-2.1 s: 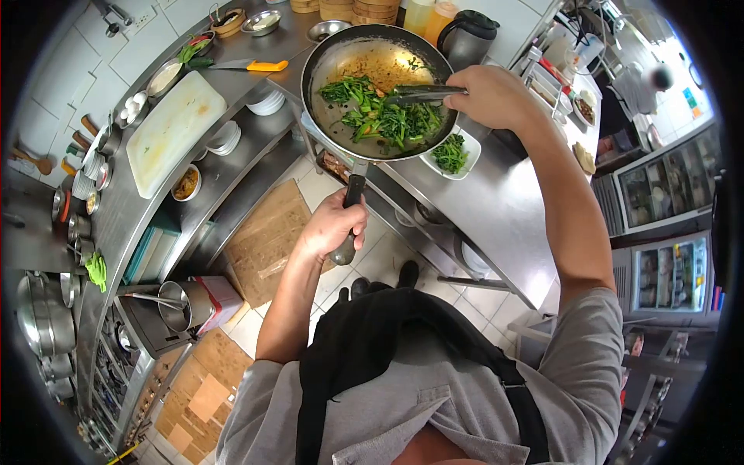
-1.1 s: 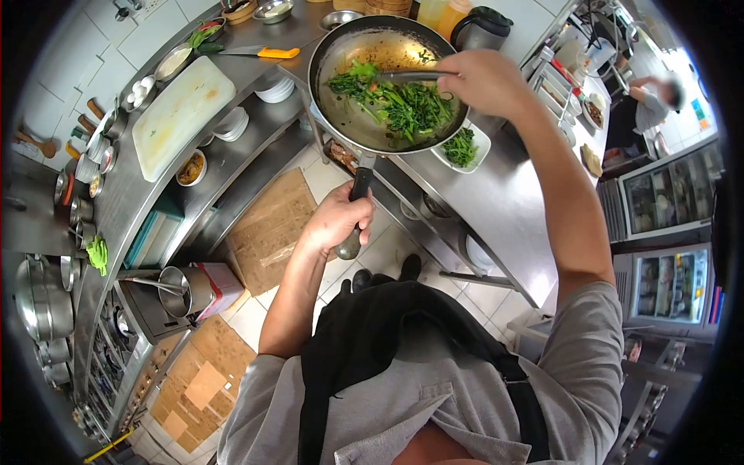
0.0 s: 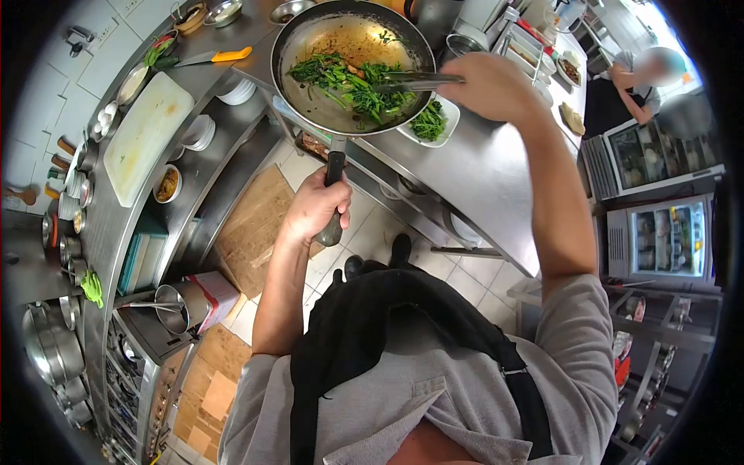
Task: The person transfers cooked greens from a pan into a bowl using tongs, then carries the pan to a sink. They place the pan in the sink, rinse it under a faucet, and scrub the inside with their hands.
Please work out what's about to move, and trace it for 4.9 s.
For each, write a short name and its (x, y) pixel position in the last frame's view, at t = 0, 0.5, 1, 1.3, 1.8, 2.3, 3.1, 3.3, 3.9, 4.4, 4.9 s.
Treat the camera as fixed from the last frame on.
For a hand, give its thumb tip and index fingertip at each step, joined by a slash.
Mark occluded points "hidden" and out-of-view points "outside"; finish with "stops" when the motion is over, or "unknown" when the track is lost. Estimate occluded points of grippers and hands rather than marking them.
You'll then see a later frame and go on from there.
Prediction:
frying pan with black handle: (353, 70) (353, 70) (349, 73) (346, 73) (332, 78) (338, 78) (343, 80) (344, 80) (349, 79) (330, 80) (326, 75)
metal tongs: (421, 80) (362, 75) (353, 58) (439, 24) (460, 122) (393, 91) (414, 55) (439, 33) (450, 43) (523, 49) (467, 112)
cooked leafy greens: (363, 88) (361, 89) (368, 91) (370, 87) (354, 94) (355, 97) (372, 87) (382, 52) (394, 45) (469, 38) (425, 118)
left hand: (349, 183)/(345, 183) (355, 187)/(350, 187) (350, 194)/(345, 191) (345, 195)/(343, 189) (334, 193)/(330, 190) (344, 192)/(340, 192) (347, 193)/(343, 194) unknown
right hand: (445, 86)/(452, 76) (384, 75)/(391, 69) (379, 61)/(382, 54) (471, 37)/(470, 23) (473, 135)/(477, 125) (414, 95)/(422, 88) (440, 61)/(443, 56) (467, 41)/(465, 32) (472, 52)/(474, 41) (544, 64)/(541, 56) (485, 121)/(490, 115)

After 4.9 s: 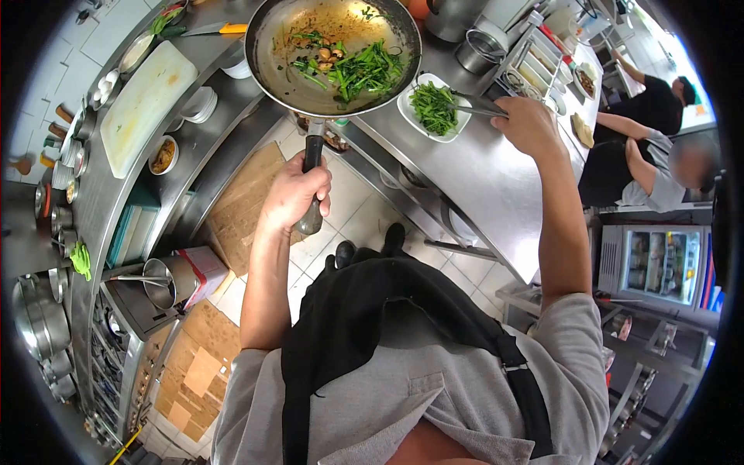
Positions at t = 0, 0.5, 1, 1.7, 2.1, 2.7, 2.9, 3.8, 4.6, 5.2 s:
frying pan with black handle: (332, 51) (343, 45) (338, 49) (342, 52) (346, 55) (350, 54) (347, 48) (339, 44) (345, 52) (350, 43)
metal tongs: (479, 106) (467, 77) (483, 109) (404, 60) (397, 49) (411, 44) (456, 33) (500, 97) (420, 73) (505, 52)
left hand: (328, 169)/(323, 170) (332, 167)/(325, 170) (327, 172)/(322, 170) (334, 177)/(329, 174) (336, 181)/(330, 177) (339, 179)/(333, 178) (340, 172)/(333, 173) (331, 165)/(327, 163) (342, 178)/(337, 176) (342, 166)/(337, 167)
right hand: (498, 117)/(503, 111) (490, 87)/(491, 79) (508, 124)/(509, 113) (439, 60)/(431, 48) (437, 47)/(429, 37) (446, 40)/(436, 31) (491, 37)/(481, 21) (514, 107)/(512, 88) (444, 84)/(445, 75) (529, 71)/(526, 53)

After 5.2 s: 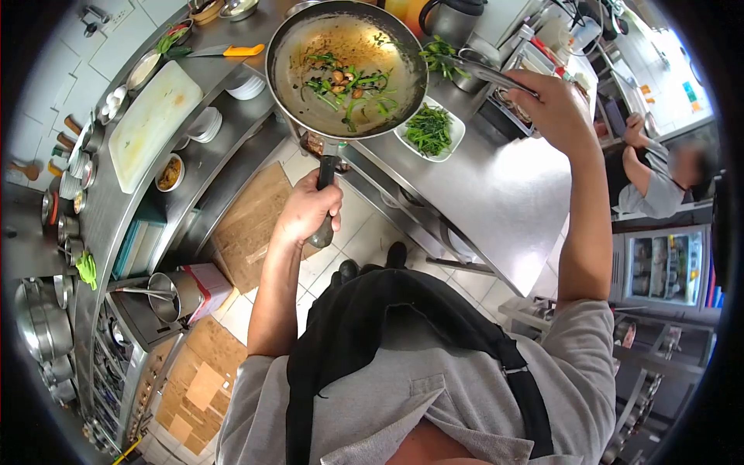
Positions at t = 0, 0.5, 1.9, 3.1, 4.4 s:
metal tongs: (492, 73) (470, 130) (492, 94) (476, 122) (357, 51)
left hand: (341, 188)/(336, 188) (335, 187)/(332, 184) (341, 187)/(338, 185) (327, 186)/(322, 189) (343, 209)/(338, 206)
right hand: (515, 90)/(512, 72) (491, 142)/(489, 128) (513, 107)/(511, 95) (499, 130)/(498, 125) (382, 61)/(382, 54)

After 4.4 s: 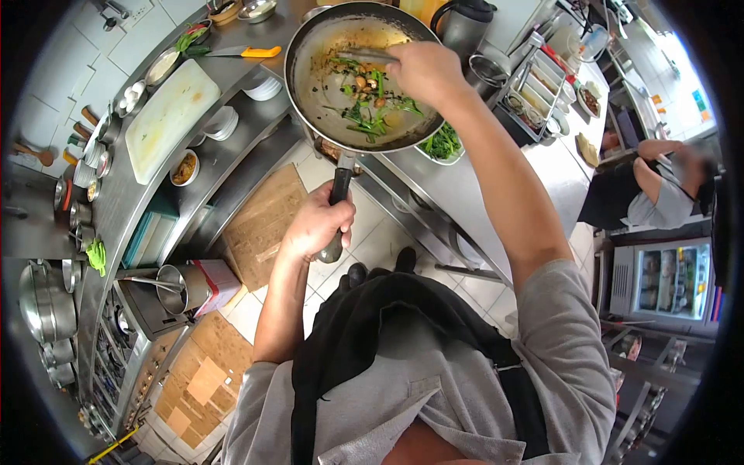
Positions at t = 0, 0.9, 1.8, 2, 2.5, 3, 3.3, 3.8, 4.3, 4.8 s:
frying pan with black handle: (369, 79) (357, 73) (358, 74) (352, 74) (348, 75) (350, 74) (351, 74) (355, 70) (355, 68) (361, 65)
metal tongs: (370, 55) (387, 61) (400, 52) (402, 97) (395, 115) (389, 124) (393, 115) (421, 92) (475, 132) (435, 80)
left hand: (352, 205)/(348, 202) (351, 195)/(346, 194) (352, 195)/(348, 191) (349, 195)/(346, 192) (348, 193)/(343, 191) (347, 196)/(342, 193) (345, 199)/(342, 195) (349, 190)/(345, 188) (347, 182)/(344, 179) (350, 182)/(346, 184)
right hand: (394, 64)/(394, 57) (413, 72)/(411, 66) (428, 62)/(428, 60) (428, 102)/(425, 97) (419, 119)/(421, 111) (418, 126)/(419, 116) (417, 121)/(414, 105) (453, 103)/(447, 89) (492, 143)/(490, 129) (463, 96)/(461, 80)

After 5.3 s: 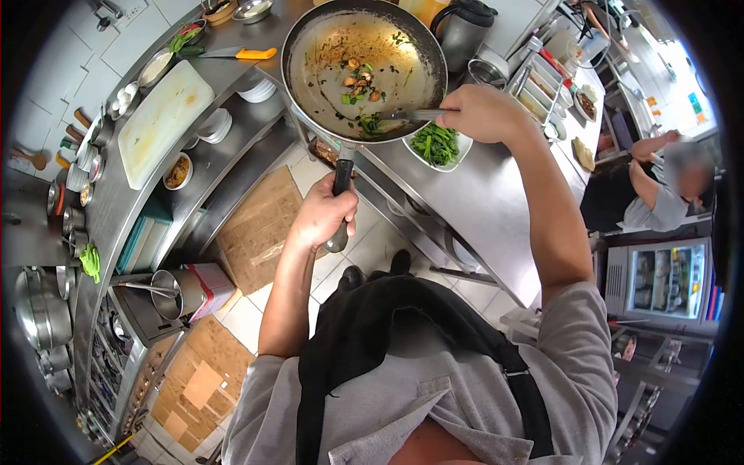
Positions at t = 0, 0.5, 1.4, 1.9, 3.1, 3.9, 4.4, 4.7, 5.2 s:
frying pan with black handle: (364, 72) (368, 70) (374, 74) (378, 76) (372, 66) (375, 55) (385, 58) stops
metal tongs: (415, 115) (435, 106) (451, 84) (422, 71) (415, 101) (432, 94) (442, 109) (460, 118) (474, 114)
right hand: (442, 115)/(443, 111) (460, 122)/(455, 109) (474, 101)/(475, 86) (440, 87)/(441, 73) (435, 109)/(433, 97) (457, 104)/(460, 102) (474, 117)/(469, 114) (489, 128)/(490, 128) (495, 126)/(495, 120)

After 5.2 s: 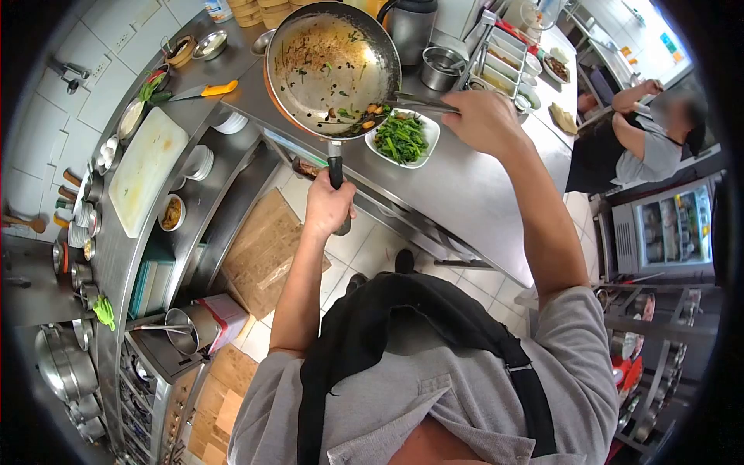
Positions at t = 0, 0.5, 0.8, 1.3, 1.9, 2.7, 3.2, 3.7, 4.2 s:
frying pan with black handle: (334, 72) (337, 74) (333, 73) (341, 70) (340, 70) (343, 75) (336, 74) (328, 77) (310, 85)
metal tongs: (428, 105) (426, 120) (432, 119) (415, 115) (367, 116) (401, 119) (397, 110) (431, 107) (433, 113)
left hand: (350, 180)/(345, 179) (352, 183)/(347, 182) (347, 180)/(343, 180) (353, 182)/(347, 179) (352, 184)/(347, 180) (351, 186)/(346, 184) (348, 184)/(344, 183) (342, 184)/(337, 186) (331, 190)/(327, 189)
right hand: (451, 112)/(451, 106) (452, 126)/(453, 124) (455, 128)/(456, 121) (442, 120)/(445, 117) (389, 116)/(394, 114) (433, 120)/(429, 120) (423, 114)/(423, 112) (455, 108)/(451, 106) (460, 113)/(458, 113)

